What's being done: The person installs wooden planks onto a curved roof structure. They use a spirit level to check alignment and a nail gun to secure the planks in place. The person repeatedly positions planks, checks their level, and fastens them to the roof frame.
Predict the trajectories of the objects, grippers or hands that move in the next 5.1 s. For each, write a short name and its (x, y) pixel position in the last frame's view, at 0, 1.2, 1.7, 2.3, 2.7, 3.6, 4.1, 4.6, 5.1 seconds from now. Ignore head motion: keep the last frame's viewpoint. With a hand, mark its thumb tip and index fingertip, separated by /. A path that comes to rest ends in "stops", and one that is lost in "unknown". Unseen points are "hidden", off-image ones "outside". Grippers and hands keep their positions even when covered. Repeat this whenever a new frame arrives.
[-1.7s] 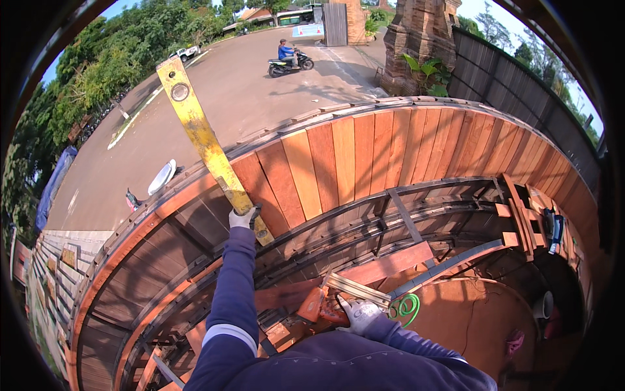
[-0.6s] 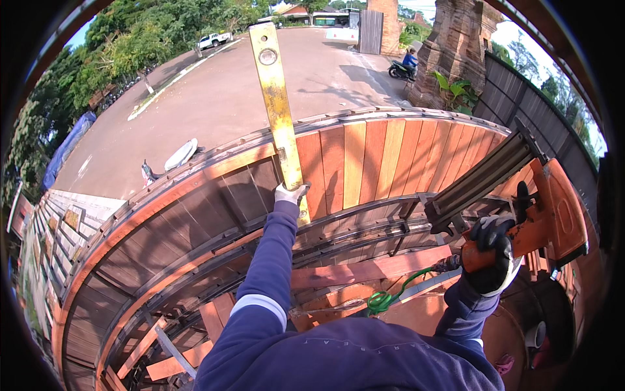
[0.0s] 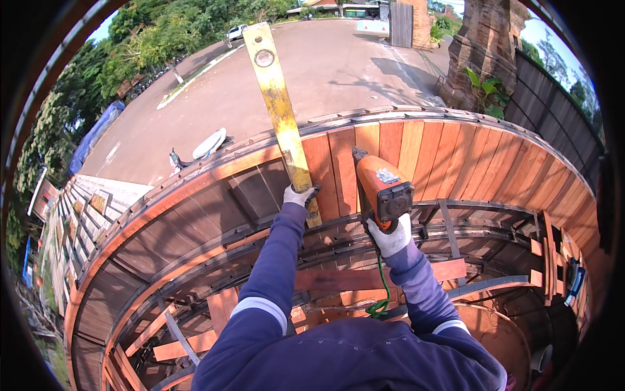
yellow spirit level: (285, 129) (278, 126) (271, 127) (279, 129) (284, 127) (286, 126) (285, 127) (277, 132) (276, 129)
orange pneumatic nail gun: (382, 189) (327, 186) (323, 190) (367, 200) (348, 194) (342, 194) (351, 217) (359, 289) (356, 292)
left hand: (313, 188)/(308, 183) (305, 187)/(306, 185) (305, 189)/(303, 186) (311, 191)/(306, 186) (312, 191)/(306, 186) (314, 189)/(307, 185) (314, 188)/(307, 185) (308, 188)/(305, 183) (306, 176)/(296, 168)
right hand: (368, 223)/(371, 215) (335, 211)/(340, 179) (335, 215)/(340, 181) (361, 226)/(373, 195) (349, 225)/(359, 191) (345, 220)/(351, 189) (360, 240)/(364, 210) (379, 303)/(373, 283) (365, 313)/(366, 285)

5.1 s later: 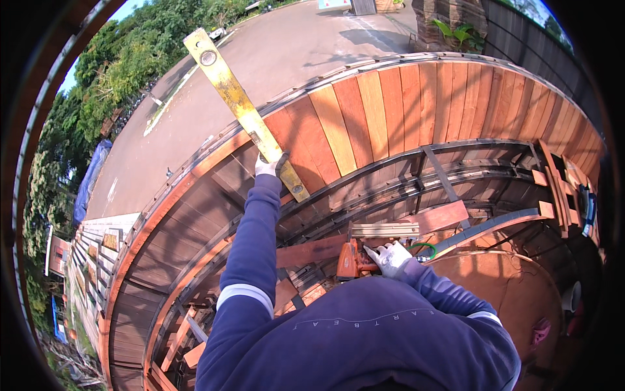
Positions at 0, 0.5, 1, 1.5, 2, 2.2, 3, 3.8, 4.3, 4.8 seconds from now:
yellow spirit level: (248, 117) (231, 130) (200, 166) (143, 384) outside outside outside outside outside outside
reddish wooden plank: (296, 152) (296, 152) (296, 152) (301, 152) (286, 183) (257, 256) (245, 328) (230, 330) stops
reddish wooden plank: (223, 297) (223, 297) (223, 297) (223, 297) (223, 297) (223, 297) (223, 297) (236, 339) (217, 349) (182, 332)
left hand: (286, 154)/(276, 148) (271, 156)/(259, 150) (229, 186)/(221, 179) (172, 379)/(155, 372) outside outside outside outside outside outside
right hand: (372, 275)/(367, 246) (377, 271)/(375, 237) (371, 250)/(364, 221) (295, 122)/(268, 102) (280, 125)/(265, 112) (235, 176)/(229, 164) (220, 287)/(216, 279) (231, 276)/(230, 271) (217, 278)/(214, 277) (184, 241)/(179, 235)

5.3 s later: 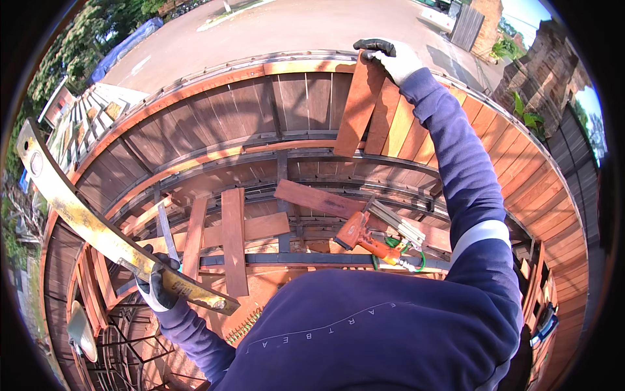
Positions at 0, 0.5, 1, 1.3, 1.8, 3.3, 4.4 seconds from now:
yellow spirit level: (105, 239) (116, 222) (131, 137) (235, 30) (321, 47) (344, 57) (341, 57)
reddish wooden plank: (358, 106) (379, 106) (375, 100) (379, 98) (377, 91) (373, 91) (371, 92)
left hand: (155, 272)/(150, 250) (176, 267)/(170, 245) (198, 188)/(192, 170) (278, 82)/(275, 76) (339, 86)/(335, 79) (355, 104)/(350, 100) (354, 104)/(348, 99)
right hand: (369, 53)/(357, 48) (360, 73)/(355, 65) (382, 73)/(378, 62) (383, 72)/(381, 64) (381, 73)/(381, 67) stops

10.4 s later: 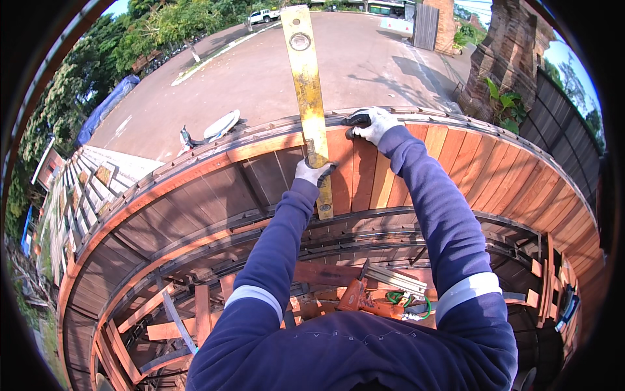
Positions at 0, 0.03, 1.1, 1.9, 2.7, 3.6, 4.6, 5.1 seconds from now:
yellow spirit level: (311, 114) (312, 114) (311, 115) (313, 114) (292, 114) (311, 116) (315, 114) (317, 115)
orange pneumatic nail gun: (366, 295) (366, 295) (366, 295) (366, 295) (361, 296) (473, 213) (363, 172) (354, 176)
left hand: (334, 163)/(326, 161) (334, 163)/(326, 161) (334, 164)/(326, 161) (331, 164)/(325, 160) (320, 162)/(313, 155) (331, 164)/(326, 157) stops

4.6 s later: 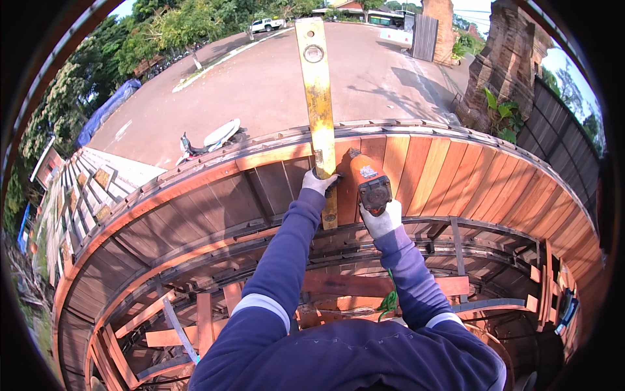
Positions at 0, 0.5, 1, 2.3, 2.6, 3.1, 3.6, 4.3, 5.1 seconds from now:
yellow spirit level: (321, 125) (323, 126) (322, 125) (292, 141) (295, 140) (294, 140) (289, 140) (255, 152) (141, 339)
orange pneumatic nail gun: (369, 183) (360, 186) (370, 187) (349, 248) (351, 247) (362, 246) (365, 247) (367, 288) (375, 293)
left hand: (337, 176)/(328, 169) (338, 177)/(330, 170) (337, 177)/(329, 170) (313, 179)/(303, 171) (316, 178)/(306, 171) (317, 178)/(306, 171) (312, 177)/(303, 172) (292, 194)/(281, 186) (194, 343)/(175, 336)
right hand: (361, 206)/(368, 192) (354, 207)/(364, 184) (361, 213)/(367, 194) (362, 258)/(356, 238) (364, 258)/(360, 238) (376, 254)/(372, 238) (380, 253)/(376, 237) (385, 295)/(376, 276) (386, 312)/(386, 276)

